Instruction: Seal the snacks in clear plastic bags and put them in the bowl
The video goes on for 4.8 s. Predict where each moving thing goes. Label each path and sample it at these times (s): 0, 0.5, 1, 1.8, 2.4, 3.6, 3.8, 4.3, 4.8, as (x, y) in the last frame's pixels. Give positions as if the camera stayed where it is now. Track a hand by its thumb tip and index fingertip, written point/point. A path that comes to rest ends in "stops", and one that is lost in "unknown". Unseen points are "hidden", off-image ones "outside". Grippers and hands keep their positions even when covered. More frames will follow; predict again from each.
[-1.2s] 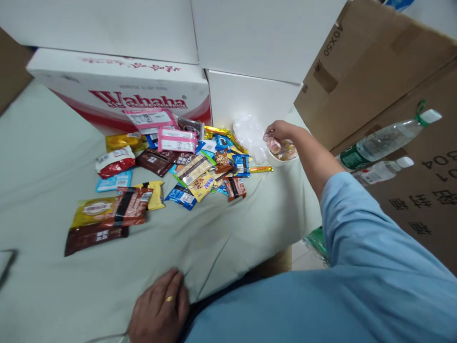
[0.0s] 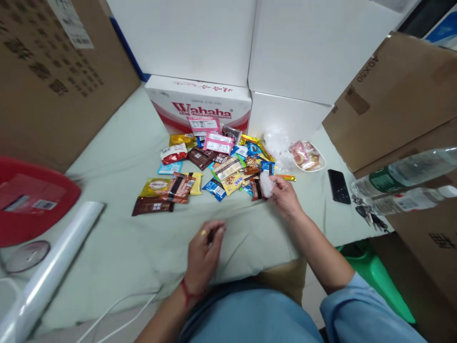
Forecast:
clear plastic wrap sheet: (266, 184) (237, 198) (240, 195) (234, 197) (233, 208) (236, 216) (235, 217) (227, 223) (234, 223)
left hand: (224, 229)/(224, 224) (230, 208)/(230, 210) (224, 210)/(219, 210) (212, 206)/(203, 203) (211, 193)/(212, 200) (190, 200)/(195, 205) (193, 205)/(181, 200) (249, 214)/(248, 229) (257, 220)/(252, 225)
right hand: (266, 182)/(267, 181) (245, 194)/(244, 189) (252, 193)/(254, 191) (251, 192)/(254, 193) (254, 190)/(256, 191) (271, 212)/(273, 212) (273, 214)/(272, 206) (272, 232)/(262, 224) (277, 233)/(268, 228)

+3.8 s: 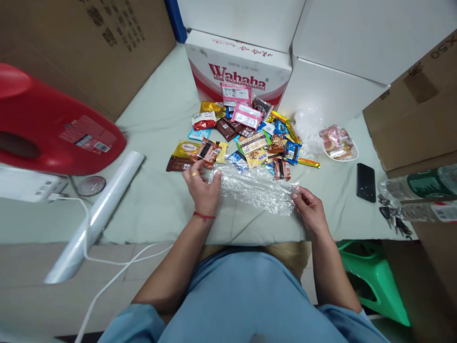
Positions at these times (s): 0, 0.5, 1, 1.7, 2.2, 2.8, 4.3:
clear plastic wrap sheet: (256, 190) (249, 192) (255, 194) (252, 197) (245, 202) (265, 207) (253, 202)
left hand: (219, 171)/(209, 164) (272, 188)/(267, 203) (278, 195)/(271, 200) (268, 208)/(267, 213) (201, 205)/(206, 202) (253, 190)/(251, 195) (223, 209)/(229, 191)
right hand: (292, 195)/(291, 188) (289, 210)/(281, 200) (296, 211)/(287, 205) (273, 201)/(271, 203) (269, 204)/(265, 205) (275, 192)/(280, 174) (284, 203)/(287, 189)

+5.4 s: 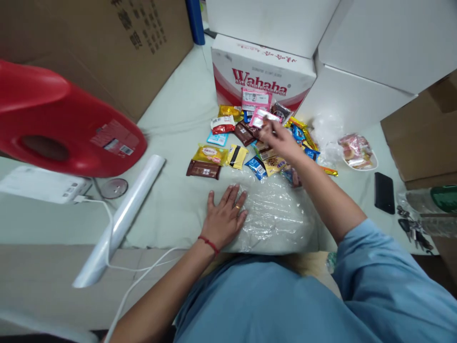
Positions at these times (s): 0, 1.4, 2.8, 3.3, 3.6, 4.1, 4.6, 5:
clear plastic wrap sheet: (268, 212) (274, 212) (262, 218) (266, 218) (263, 204) (255, 200) (259, 201) (264, 202)
orange-brown snack packet with black stripe: (266, 127) (284, 155) (267, 207) (267, 207) (267, 207) (262, 206) (263, 206) (267, 206)
left hand: (244, 211)/(248, 193) (243, 216)/(246, 200) (232, 225)/(239, 203) (233, 230)/(239, 231) (236, 201)/(233, 206) (227, 192)/(223, 191) (257, 206)/(259, 195) (258, 207)/(261, 199)
right hand: (258, 135)/(257, 129) (282, 164)/(278, 148) (286, 245)/(280, 217) (301, 237)/(293, 235) (296, 195)/(293, 198) (264, 208)/(254, 199) (267, 198)/(257, 195) (268, 181)/(264, 179)

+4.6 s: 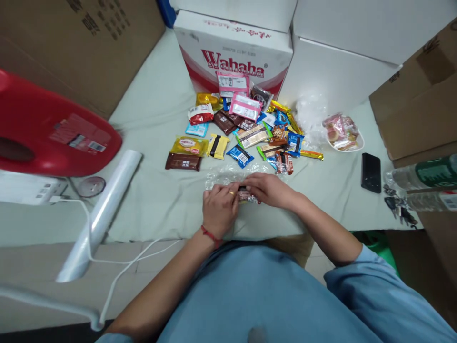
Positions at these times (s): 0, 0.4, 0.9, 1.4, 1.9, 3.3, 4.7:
clear plastic wrap sheet: (241, 189) (248, 189) (241, 192) (241, 195) (241, 196) (265, 197) (269, 200)
orange-brown snack packet with black stripe: (246, 193) (250, 193) (245, 194) (246, 196) (246, 196) (252, 194) (262, 191)
left hand: (239, 194)/(241, 183) (241, 194)/(244, 187) (235, 197)/(240, 197) (222, 177)/(225, 165) (220, 192)/(216, 186) (247, 209)/(258, 197) (213, 228)/(215, 218)
right hand: (248, 186)/(239, 183) (250, 168)/(248, 167) (250, 208)/(236, 197) (251, 208)/(236, 202) (252, 207)/(236, 202) (280, 197)/(280, 197) (266, 194)/(257, 182)

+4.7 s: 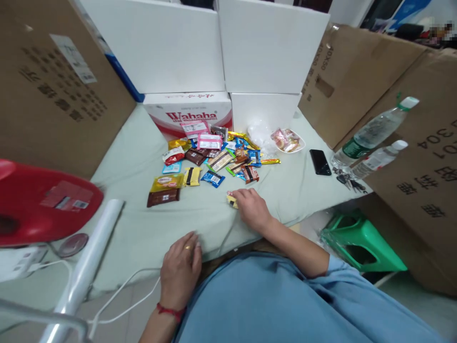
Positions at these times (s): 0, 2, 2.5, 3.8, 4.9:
clear plastic wrap sheet: (233, 199) (294, 130) stops
pale yellow cookie packet: (232, 200) (295, 129) stops
clear plastic wrap sheet: (266, 146) (266, 146) (267, 147) (231, 178) (201, 190)
left hand: (198, 244)/(200, 236) (191, 232)/(192, 221) (189, 232)/(189, 227) (215, 179)/(213, 185) (176, 183)/(177, 190)
right hand: (238, 201)/(229, 194) (286, 154)/(285, 156) (275, 150)/(273, 151) (256, 170)/(256, 172) (242, 168)/(241, 170)

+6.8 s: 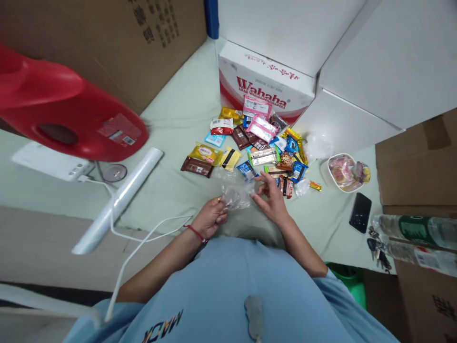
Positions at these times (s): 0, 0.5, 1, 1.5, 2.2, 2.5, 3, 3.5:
clear plastic wrap sheet: (236, 191) (235, 194) (251, 206) (249, 209) stops
beige snack packet with green ends: (264, 156) (264, 156) (264, 156) (264, 156) (264, 156) (264, 156) (261, 157) (317, 155)
left hand: (234, 203)/(225, 205) (242, 207)/(232, 209) (232, 189)/(227, 193) (236, 182)/(231, 189) (215, 179)/(207, 169) (229, 203)/(235, 192) (226, 212)/(233, 199) (224, 218)/(233, 206)
right hand: (251, 194)/(257, 173) (244, 196)/(239, 195) (269, 230)/(262, 231) (267, 213)/(266, 211) (309, 179)/(308, 172) (270, 223)/(262, 215) (274, 163)/(264, 151) (312, 162)/(320, 157)

